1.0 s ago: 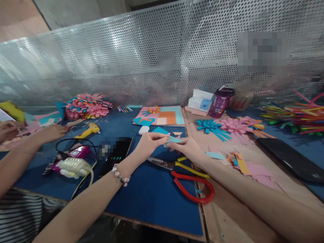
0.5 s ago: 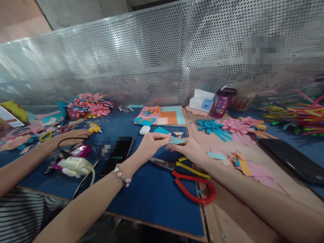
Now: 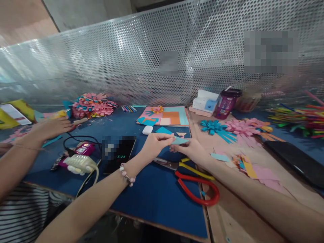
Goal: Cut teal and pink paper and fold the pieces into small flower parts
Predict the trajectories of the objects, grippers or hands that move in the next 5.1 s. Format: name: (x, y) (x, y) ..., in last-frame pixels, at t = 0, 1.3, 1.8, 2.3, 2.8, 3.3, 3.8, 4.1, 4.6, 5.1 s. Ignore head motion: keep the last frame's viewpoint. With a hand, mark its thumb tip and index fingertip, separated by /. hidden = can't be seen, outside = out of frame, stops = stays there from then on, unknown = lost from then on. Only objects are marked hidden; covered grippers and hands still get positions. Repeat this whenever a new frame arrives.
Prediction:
small light teal paper square: (180, 141) (171, 134) (172, 137) (172, 137) (169, 138) (170, 138) (173, 138) (173, 140) (172, 141) (171, 137)
left hand: (174, 139)/(176, 138) (170, 137)/(169, 133) (169, 134)/(173, 131) (170, 136)/(175, 129) (171, 139)/(175, 135) (171, 143)/(173, 141) (170, 139)/(172, 137) stops
right hand: (173, 146)/(171, 148) (176, 140)/(177, 147) (174, 141)/(177, 149) (178, 142)/(179, 149) (175, 143)/(176, 150) (169, 146)/(171, 138) (179, 138)/(176, 135) (177, 140)/(174, 139) (176, 140)/(180, 139) (175, 144)/(171, 140)

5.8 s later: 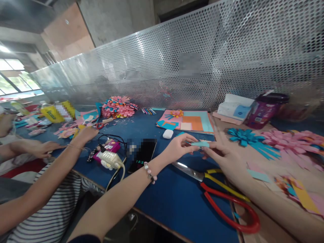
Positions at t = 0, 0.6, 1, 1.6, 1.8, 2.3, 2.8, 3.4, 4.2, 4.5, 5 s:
left hand: (199, 149)/(199, 142) (199, 149)/(201, 143) (199, 149)/(200, 143) (198, 148)/(200, 144) (199, 149)/(201, 144) (199, 148)/(200, 144) (198, 147)/(199, 143) (198, 147)/(199, 144) (198, 146)/(196, 132) (197, 148)/(197, 134) (198, 148)/(197, 135)
right hand: (205, 148)/(202, 150) (203, 147)/(207, 145) (203, 148)/(201, 147) (204, 149)/(203, 146) (205, 148)/(203, 145) (206, 147)/(202, 145) (206, 147)/(202, 145) (206, 147)/(202, 144) (202, 151)/(198, 154) (202, 151)/(198, 154) (201, 152)/(199, 158)

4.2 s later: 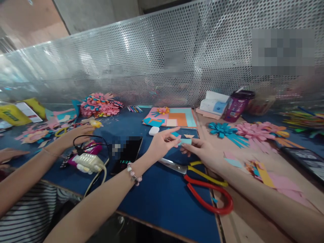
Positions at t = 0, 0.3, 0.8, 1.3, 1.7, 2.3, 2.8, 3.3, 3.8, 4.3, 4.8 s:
left hand: (181, 141)/(180, 127) (181, 142)/(181, 128) (181, 143)/(181, 130) (180, 141)/(180, 130) (181, 141)/(180, 130) (182, 142)/(183, 137) (183, 143)/(182, 140) (183, 145)/(183, 141) (184, 146)/(185, 145) (184, 146)/(185, 145) (182, 143)/(182, 140)
right hand: (185, 145)/(182, 148) (184, 145)/(182, 148) (184, 146)/(183, 151) (184, 145)/(183, 151) (184, 145)/(183, 150) (183, 146)/(181, 149) (182, 146)/(181, 151) (182, 148)/(181, 154) stops

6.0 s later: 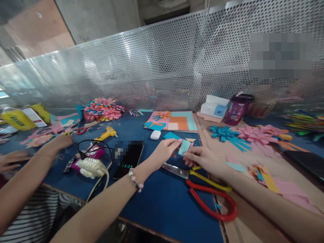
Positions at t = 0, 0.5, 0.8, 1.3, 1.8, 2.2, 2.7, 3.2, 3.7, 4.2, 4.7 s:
left hand: (181, 141)/(184, 148) (183, 145)/(185, 147) (183, 144)/(185, 148) (183, 152)/(183, 148) (182, 148)/(183, 147) (180, 145)/(180, 143) (185, 146)/(182, 138) (184, 148)/(182, 144) stops
right hand: (184, 155)/(186, 162) (184, 156)/(185, 164) (183, 157)/(185, 164) (182, 148)/(184, 156) (185, 150)/(187, 154) (189, 151)/(187, 136) (188, 147)/(184, 145) (188, 146)/(188, 145) (187, 146)/(187, 143) stops

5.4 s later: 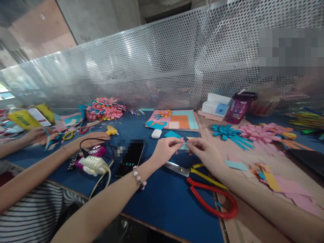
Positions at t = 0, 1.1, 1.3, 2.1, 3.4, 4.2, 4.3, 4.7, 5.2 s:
small light teal paper square: (184, 146) (186, 146) (186, 145) (184, 147) (185, 148) (189, 149) (190, 149) (192, 148) (184, 145)
right hand: (188, 144)/(187, 143) (188, 144)/(187, 142) (189, 144)/(187, 142) (187, 146)/(187, 145) (186, 149)/(182, 154) (184, 155)/(181, 157) (183, 155)/(182, 158) (185, 154)/(183, 158) (190, 144)/(187, 148)

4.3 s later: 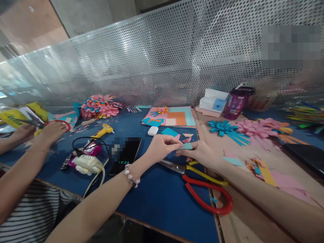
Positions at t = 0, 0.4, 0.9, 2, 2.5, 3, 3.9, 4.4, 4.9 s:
small light teal paper square: (186, 146) (188, 145) (180, 142) (180, 143) (177, 143) (176, 142) (178, 140) (178, 137) (178, 136)
left hand: (182, 146)/(183, 146) (182, 145)/(183, 145) (179, 142)/(179, 142) (177, 141)/(178, 139) (177, 140)/(181, 139) (179, 139)/(180, 136) (179, 140)/(173, 132) (180, 143)/(176, 134) (179, 141)/(176, 135)
right hand: (179, 152)/(178, 155) (181, 151)/(179, 156) (186, 142)/(183, 145) (185, 145)/(183, 145) (184, 146)/(180, 144) (184, 149)/(177, 140) (183, 144)/(182, 145) (182, 143)/(181, 145) (182, 145)/(181, 149)

